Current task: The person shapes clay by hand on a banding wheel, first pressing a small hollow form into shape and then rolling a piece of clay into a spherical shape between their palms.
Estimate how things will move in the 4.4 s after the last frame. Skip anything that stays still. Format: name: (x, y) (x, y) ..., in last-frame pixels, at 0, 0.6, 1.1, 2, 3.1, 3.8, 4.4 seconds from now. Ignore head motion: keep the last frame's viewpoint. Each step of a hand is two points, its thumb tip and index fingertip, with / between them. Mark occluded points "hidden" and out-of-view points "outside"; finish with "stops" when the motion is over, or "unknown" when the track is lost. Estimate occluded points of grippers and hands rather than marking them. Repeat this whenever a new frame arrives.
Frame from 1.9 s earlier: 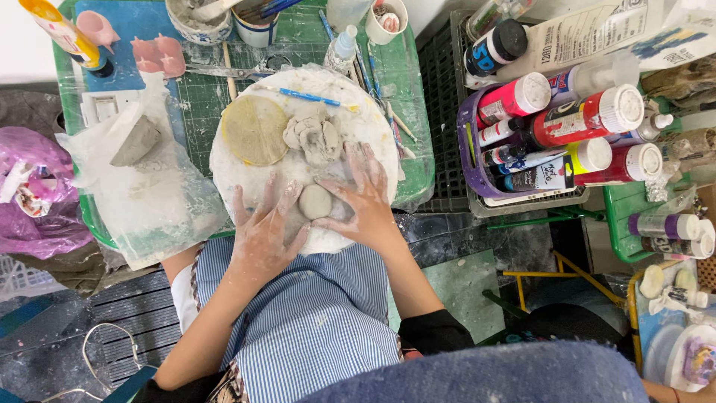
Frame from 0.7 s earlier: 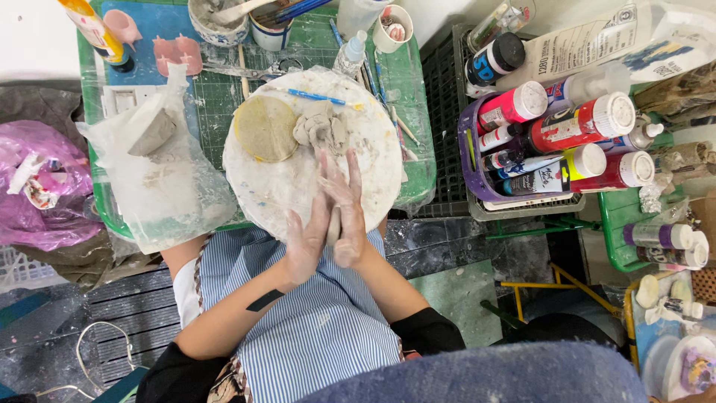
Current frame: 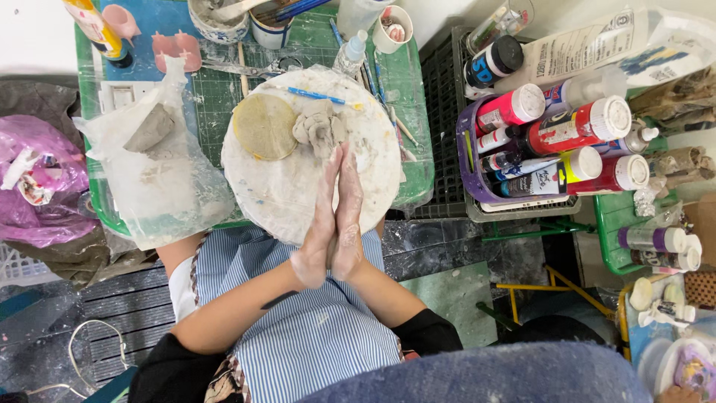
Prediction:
small round grey clay disc: (332, 237) (309, 229) (351, 196) (328, 219) (317, 217) (320, 214) (326, 213)
left hand: (325, 212)/(333, 156) (229, 178)/(312, 134) (339, 222)/(338, 178) (350, 231)/(340, 192) (337, 220)/(331, 200) (343, 218)/(335, 193) (347, 223)/(334, 186)
right hand: (347, 213)/(352, 159) (355, 204)/(362, 161) (376, 188)/(353, 188) (346, 208)/(326, 206) (367, 197)/(346, 202) (355, 224)/(345, 203) (340, 221)/(347, 199)

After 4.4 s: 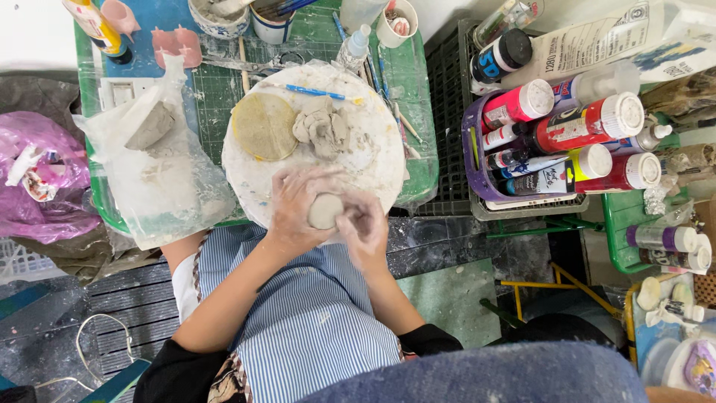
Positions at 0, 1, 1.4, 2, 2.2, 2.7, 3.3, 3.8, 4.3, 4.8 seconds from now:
small round grey clay disc: (326, 210) (326, 201) (322, 201) (321, 200) (325, 200) (320, 201) (316, 203) (323, 198) (333, 196) (329, 190)
left hand: (347, 221)/(334, 183) (309, 221)/(314, 178) (306, 224)/(315, 184) (306, 217)/(302, 177) (306, 227)/(301, 197) (309, 225)/(303, 198) (317, 227)/(313, 183) (319, 223)/(305, 183) (333, 221)/(324, 178) (332, 219)/(315, 160)
right hand: (340, 218)/(347, 196) (320, 224)/(333, 182) (317, 223)/(329, 184) (329, 223)/(340, 173) (331, 236)/(340, 190) (321, 234)/(338, 192) (327, 228)/(327, 193) (339, 218)/(341, 184) (334, 223)/(338, 177) (370, 184)/(384, 156)

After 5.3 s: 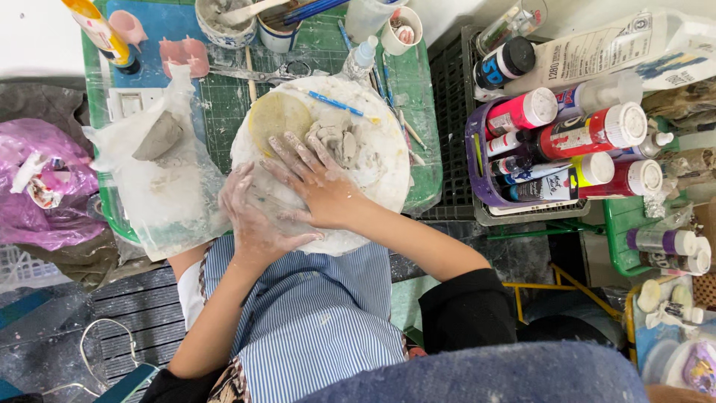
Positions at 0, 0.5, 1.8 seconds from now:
left hand: (319, 234)/(249, 179) (333, 229)/(316, 177) (324, 228)/(310, 172)
right hand: (284, 219)/(264, 163) (350, 215)/(363, 175) (326, 217)/(335, 178)

